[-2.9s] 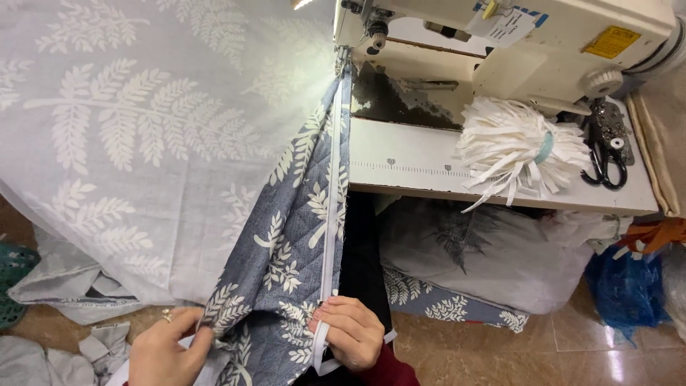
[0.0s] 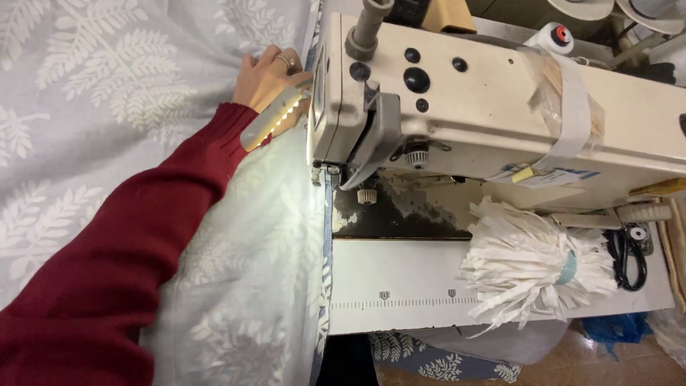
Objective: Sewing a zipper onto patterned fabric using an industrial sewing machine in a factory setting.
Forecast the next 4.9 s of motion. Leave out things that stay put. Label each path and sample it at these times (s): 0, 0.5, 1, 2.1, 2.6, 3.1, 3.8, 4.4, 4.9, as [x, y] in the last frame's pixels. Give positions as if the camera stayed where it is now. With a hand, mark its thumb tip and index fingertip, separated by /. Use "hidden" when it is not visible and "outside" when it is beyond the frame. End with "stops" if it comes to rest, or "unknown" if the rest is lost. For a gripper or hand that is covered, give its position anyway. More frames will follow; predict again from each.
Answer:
grey fern-patterned fabric cover: [182, 182] [168, 119] [170, 92] [159, 147] [174, 152] [80, 284] outside outside outside
long white zipper tape: hidden hidden [327, 268] hidden hidden [360, 353] outside outside outside
left hand: [284, 88]/[310, 71] [322, 43]/[301, 34] outside outside outside outside/[152, 376] outside outside outside

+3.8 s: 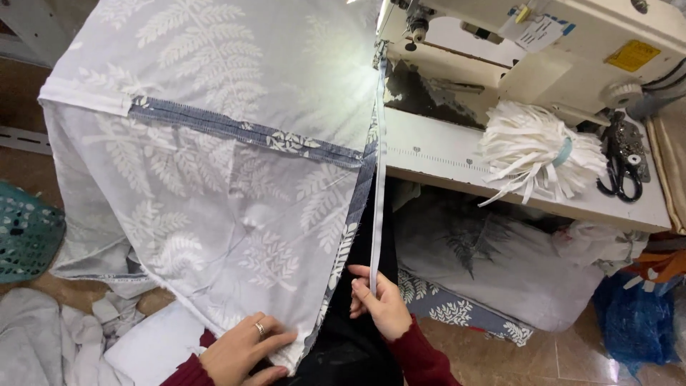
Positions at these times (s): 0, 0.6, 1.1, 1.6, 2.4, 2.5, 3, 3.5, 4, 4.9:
grey fern-patterned fabric cover: [214, 150] [202, 200] [205, 224] [219, 212] [230, 142] [232, 138] [246, 114] [257, 109] [271, 100] [273, 95]
long white zipper tape: [378, 204] [372, 232] [379, 252] [407, 289] [383, 191] [384, 190] [374, 170] [373, 159] [376, 134] [374, 144]
left hand: [288, 371]/[298, 337] outside outside outside [344, 337]/[338, 336] [362, 253]/[353, 269] [354, 213]/[370, 199] [326, 197]/[341, 194] [373, 175]/[362, 185] [357, 245]/[357, 259]
right hand: [354, 284]/[348, 271] [324, 307]/[337, 324] [342, 313]/[362, 341] outside [382, 242]/[363, 250] [380, 251]/[362, 261] [373, 203]/[363, 197] [363, 204]/[353, 196] [362, 208]/[364, 217] [367, 202]/[359, 201]

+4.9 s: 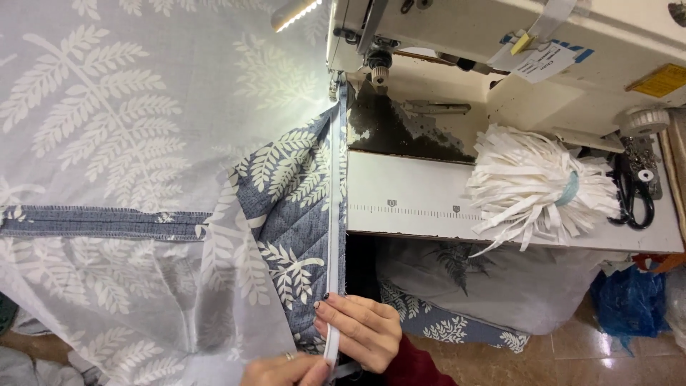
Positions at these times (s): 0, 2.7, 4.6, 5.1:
grey fern-patterned fabric cover: [177, 198] [210, 37] outside outside
long white zipper tape: [334, 220] [343, 175] hidden [365, 191]
left hand: [322, 361]/[324, 376] [329, 5]/[321, 7] unknown
right hand: [325, 329]/[316, 323] [327, 232]/[309, 222] [335, 153]/[331, 138] [382, 188]/[365, 169]

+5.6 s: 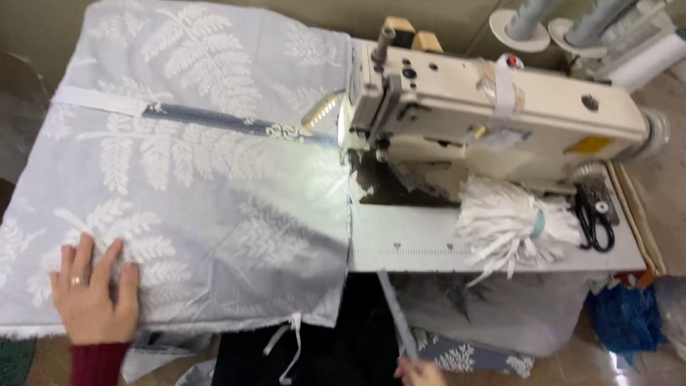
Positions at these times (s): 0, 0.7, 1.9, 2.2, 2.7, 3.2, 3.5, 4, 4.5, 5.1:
grey fern-patterned fabric cover: [193, 161] [226, 229] [229, 213] [222, 220] [215, 232] [214, 235] [216, 238] [217, 230] stops
long white zipper tape: [394, 311] [414, 309] [389, 278] [373, 264] [363, 275] [358, 275] [354, 275] [358, 278] [344, 354] [347, 319]
left hand: [131, 268]/[120, 244] [315, 337]/[297, 304] [318, 345]/[313, 325] [320, 334]/[315, 320] [322, 341]/[320, 327] [322, 340]/[319, 326] [333, 346]/[322, 328] [326, 351]/[323, 344] [334, 353]/[331, 343] [339, 342]/[336, 333]
right hand: [403, 356]/[400, 375] outside [457, 336]/[422, 324] [382, 322]/[366, 322] [360, 335]/[347, 329] [345, 337]/[340, 333] [339, 345]/[328, 330] [363, 359]/[350, 375] outside [353, 365]/[350, 360]

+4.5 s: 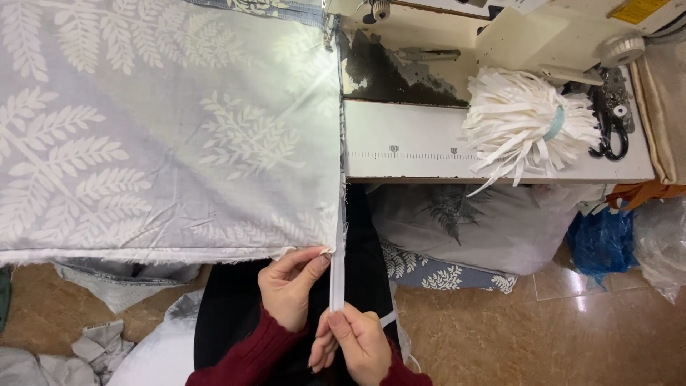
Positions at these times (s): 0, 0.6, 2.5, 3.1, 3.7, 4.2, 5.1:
grey fern-patterned fabric cover: [171, 123] [172, 120] [189, 0] outside outside outside outside
long white zipper tape: [338, 263] [341, 229] [344, 131] [332, 91] [333, 86] [338, 99] [346, 120]
left hand: [327, 260]/[323, 250] [332, 249]/[329, 240] outside outside [325, 8]/outside [320, 8]/outside outside
right hand: [330, 313]/[319, 335] [348, 271]/[345, 266] [342, 207]/[326, 195] [311, 107]/[307, 108] [309, 121]/[310, 111] [319, 122]/[316, 117] [320, 73]/[315, 35]

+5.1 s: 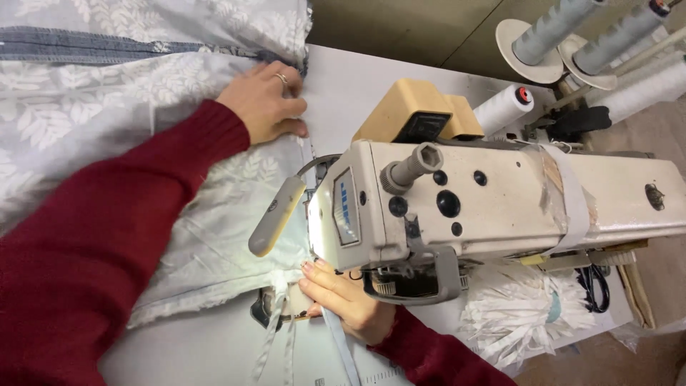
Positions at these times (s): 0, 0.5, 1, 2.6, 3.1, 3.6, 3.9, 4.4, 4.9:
grey fern-patterned fabric cover: [150, 118] [146, 138] [157, 139] [163, 178] [62, 252] [21, 302] [102, 293] [131, 265] [139, 282]
long white zipper tape: [341, 345] [343, 347] [339, 339] [351, 349] outside outside [361, 366] [355, 359] [363, 363]
left hand: [307, 132]/[289, 112] [303, 204]/[295, 184] [298, 181]/[296, 177] [203, 111]/[199, 53] unknown
right hand: [310, 305]/[305, 279] [306, 301]/[308, 281] [319, 309]/[306, 281] [340, 297]/[315, 292] [311, 306]/[301, 291] [314, 300]/[314, 294] [315, 302]/[311, 281] [320, 309]/[319, 287] [325, 301]/[326, 266]

